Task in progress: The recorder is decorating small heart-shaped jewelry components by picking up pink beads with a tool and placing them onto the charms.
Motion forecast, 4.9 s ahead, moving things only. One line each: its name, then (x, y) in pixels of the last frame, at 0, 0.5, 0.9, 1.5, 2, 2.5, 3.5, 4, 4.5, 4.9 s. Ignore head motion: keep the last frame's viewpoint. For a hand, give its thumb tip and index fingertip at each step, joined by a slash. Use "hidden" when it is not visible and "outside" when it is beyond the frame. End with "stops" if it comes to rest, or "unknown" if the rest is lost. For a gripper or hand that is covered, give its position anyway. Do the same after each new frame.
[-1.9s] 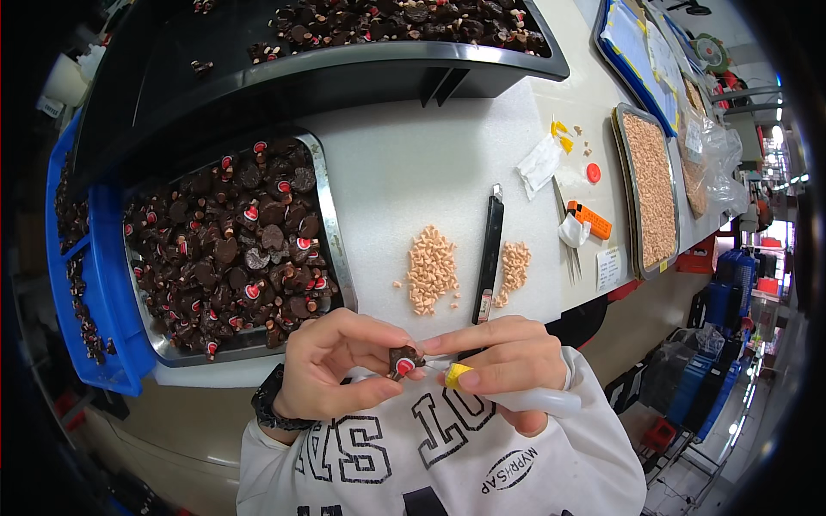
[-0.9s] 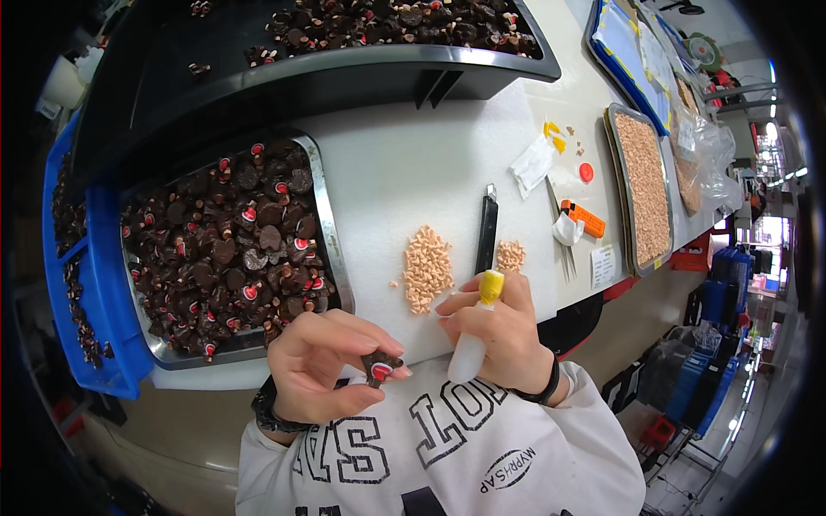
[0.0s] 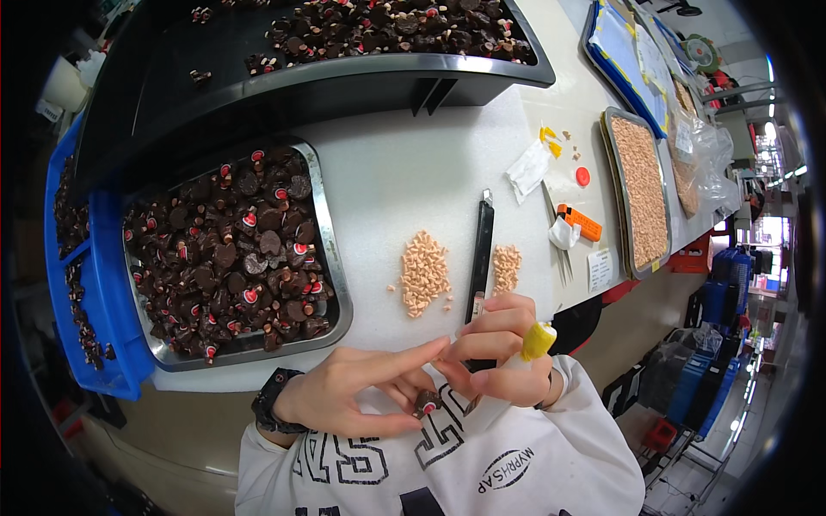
glue bottle with yellow tip: (507, 382) (501, 380) (511, 381) (532, 377) (525, 321) (525, 369) (501, 371) (515, 379) (508, 376) (500, 381)
brown charm with red heart: (427, 404) (426, 407) (423, 405) (413, 352) (414, 364) (411, 364) (380, 368) (183, 350) (100, 324) (100, 324)
left hand: (413, 420)/(446, 338) (409, 428)/(440, 340) (411, 425)/(438, 342) (418, 368)/(421, 331) (416, 374)/(420, 344) (412, 387)/(410, 339) (397, 390)/(397, 341) (126, 354)/(106, 340) (222, 321)/(208, 277) (228, 309)/(212, 294)
right hand: (457, 376)/(466, 379) (442, 356)/(468, 375) (451, 358)/(466, 372) (479, 350)/(495, 351) (503, 310)/(516, 307) (469, 353)/(500, 368) (434, 388)/(451, 389) (456, 379)/(493, 361) (449, 381)/(478, 363) (446, 380)/(471, 361)

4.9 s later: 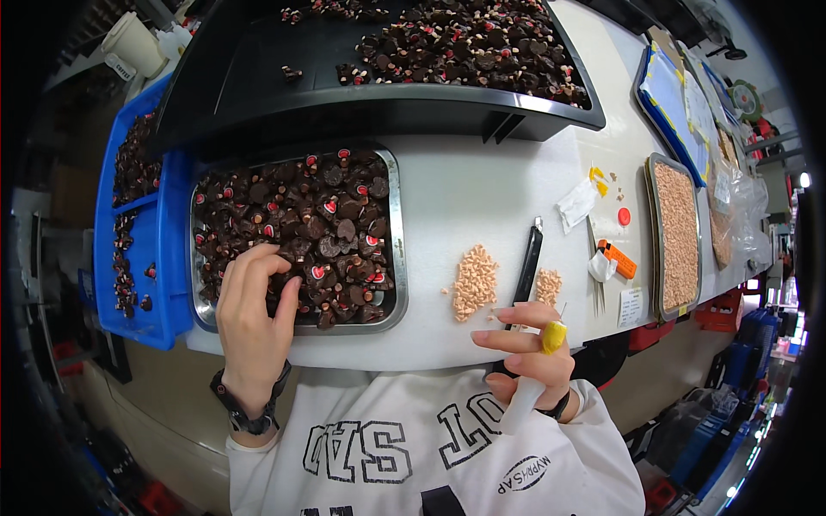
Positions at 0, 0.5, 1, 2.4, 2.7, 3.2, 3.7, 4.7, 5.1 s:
glue bottle with yellow tip: (530, 383) (533, 380) (550, 390) (540, 381) (541, 383) (540, 386) (539, 387) (565, 355) (515, 340)
brown charm with red heart: (280, 280) (282, 280) (448, 345) (453, 350) (452, 350) (450, 350) (449, 344) (422, 326) (451, 357)
left hand: (289, 284)/(279, 266) (289, 293)/(288, 271) (447, 360)/(472, 337) (439, 370)/(457, 328) (439, 372)/(457, 327) (435, 363)/(460, 326) (437, 363)/(451, 322) (415, 351)/(407, 300) (436, 381)/(445, 324)
right hand: (482, 378)/(509, 360) (482, 375)/(504, 361) (523, 437)/(524, 359) (549, 411)/(493, 360) (549, 413)/(495, 361) (550, 420)/(491, 361) (547, 419)/(494, 367) (536, 360)/(546, 340) (503, 341)/(502, 325)

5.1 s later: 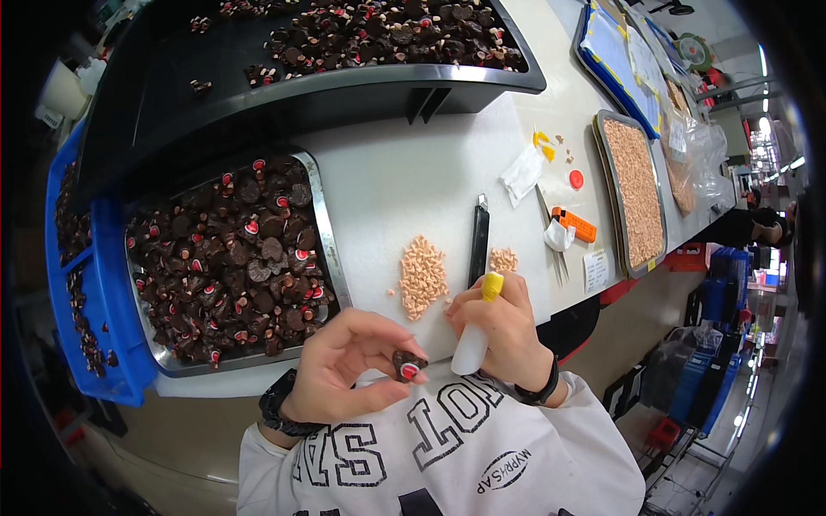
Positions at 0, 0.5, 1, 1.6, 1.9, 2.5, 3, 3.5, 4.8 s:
glue bottle with yellow tip: (476, 329) (506, 362) (487, 375) (508, 379) (502, 379) (516, 332) (529, 378) (508, 376) (534, 366)
brown charm with red heart: (408, 366) (435, 380) (433, 382) (425, 375) (425, 377) (418, 382) (422, 375) (417, 368) hidden
left hand: (398, 394)/(394, 333) (423, 398)/(446, 338) (424, 403)/(443, 344) (413, 395)/(409, 338) (411, 398)/(407, 325) (418, 403)/(430, 365) (418, 395)/(433, 353) (414, 389)/(426, 348) (240, 364)/(229, 343)
right hand: (465, 331)/(460, 317) (448, 361)/(476, 365) (449, 358)/(462, 360) (444, 364)/(480, 384) (446, 371)/(474, 386) (491, 321)/(508, 319) (472, 356)/(507, 367) (448, 371)/(470, 378) (478, 369)/(504, 355)

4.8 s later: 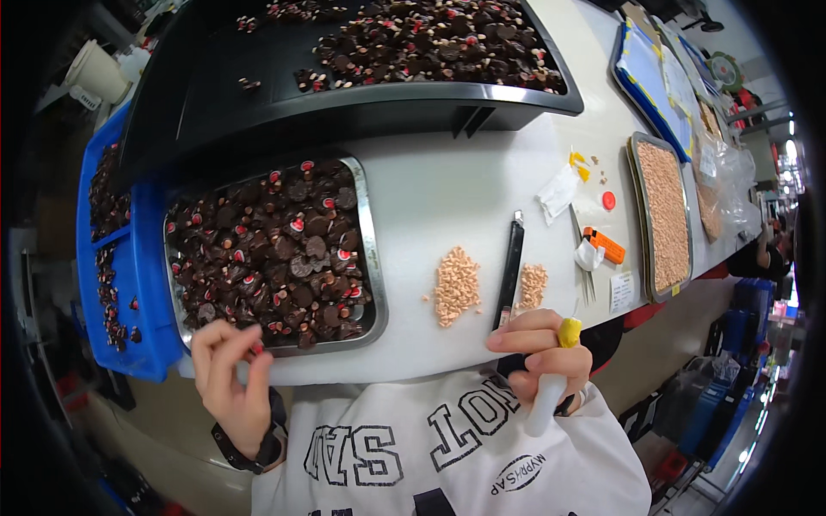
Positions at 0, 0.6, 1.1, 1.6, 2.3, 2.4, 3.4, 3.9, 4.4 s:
glue bottle with yellow tip: (554, 379) (502, 384) (538, 405) (533, 400) (533, 402) (535, 403) (498, 334) (507, 386) (521, 390)
brown charm with red heart: (254, 348) (434, 354) (436, 358) (443, 373) (440, 370) (438, 371) (438, 382) (453, 391) (435, 364)
left hand: (271, 354)/(263, 333) (434, 370)/(443, 333) (437, 376)/(449, 342) (433, 392)/(447, 349) (425, 390)/(438, 348) (426, 390)/(436, 346) (431, 404)/(441, 360) (443, 405)/(469, 349) (442, 377)/(442, 350)
right hand: (501, 378)/(527, 367) (451, 380)/(460, 368) (515, 459)/(506, 391) (550, 439)/(485, 387) (552, 426)/(486, 389) (551, 431)/(490, 392) (488, 326)/(492, 323) (473, 379)/(480, 373) (469, 389)/(480, 392)

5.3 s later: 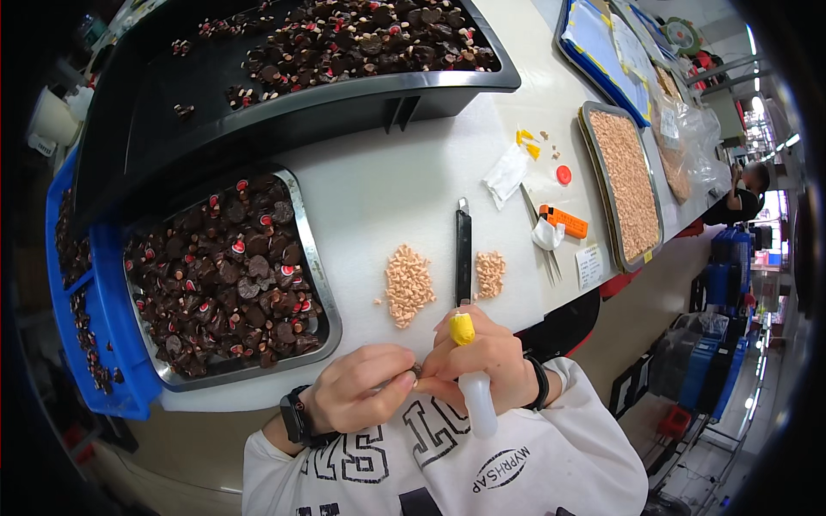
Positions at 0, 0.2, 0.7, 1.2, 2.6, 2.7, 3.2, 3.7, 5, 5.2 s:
glue bottle with yellow tip: (474, 375) (525, 375) (500, 325) (482, 374) (473, 379) (471, 382) (521, 374) (513, 367) (490, 366) (473, 360)
brown charm with red heart: (413, 372) (408, 374) (401, 369) (417, 376) (403, 366) (400, 366) (360, 414) hidden hidden hidden
left hand: (411, 379)/(410, 377) (415, 379)/(411, 365) (408, 375)/(404, 351) (420, 393)/(431, 341) (410, 375)/(406, 346) (409, 372)/(403, 342) (368, 420)/(360, 392) (234, 348)/(214, 323) (229, 383)/(222, 366) (232, 382)/(223, 368)
right hand: (420, 379)/(446, 379) (465, 352)/(494, 357) (485, 321)/(492, 314) (432, 374)/(453, 375) (430, 360)/(452, 372) (428, 363)/(447, 374) (462, 370)/(498, 361) (458, 354)/(486, 351) (443, 353)/(464, 346) (432, 346)/(446, 343)

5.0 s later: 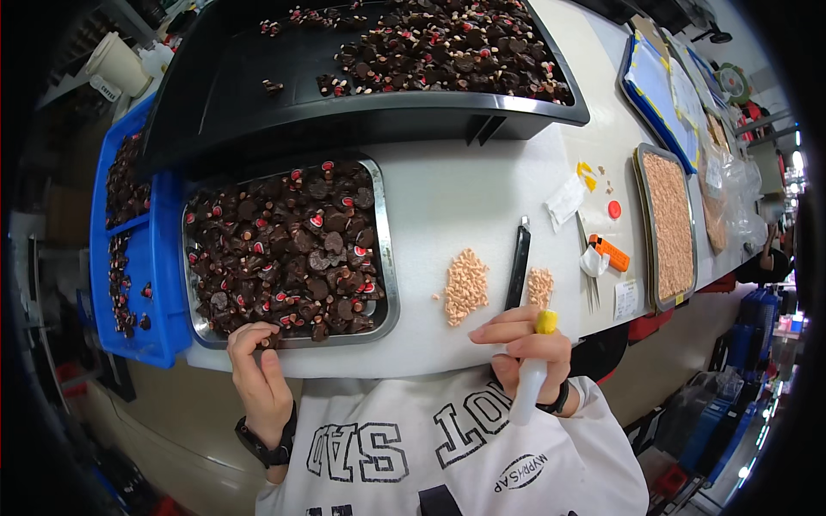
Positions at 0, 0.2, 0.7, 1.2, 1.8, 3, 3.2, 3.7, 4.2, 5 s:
glue bottle with yellow tip: (533, 368) (518, 361) (460, 388) (471, 386) (476, 386) (428, 367) (427, 367) (493, 392) (503, 387) (527, 391)
metal tray of brown charms: (288, 253) (288, 253) (288, 253) (288, 253) (289, 256) (291, 275) (290, 275) (293, 268) stops
brown charm with red heart: (268, 342) (269, 344) (264, 336) (252, 335) (250, 340) (261, 351) (256, 351) (374, 367) (437, 355) (427, 369)
left hand: (269, 348)/(267, 331) (272, 348)/(267, 332) (270, 340)/(260, 322) (253, 342)/(238, 322) (249, 346)/(234, 327) (259, 355)/(244, 337) (255, 360)/(243, 339) (359, 356)/(377, 341) (442, 373)/(459, 335) (427, 395)/(428, 348)
right hand: (493, 350)/(514, 345) (481, 344)/(498, 341) (430, 384)/(450, 372) (431, 397)/(459, 368) (435, 395)/(463, 365) (403, 368)/(423, 357) (401, 363)/(421, 353) (435, 374)/(470, 377) (451, 368)/(485, 372) (557, 431)/(480, 373)

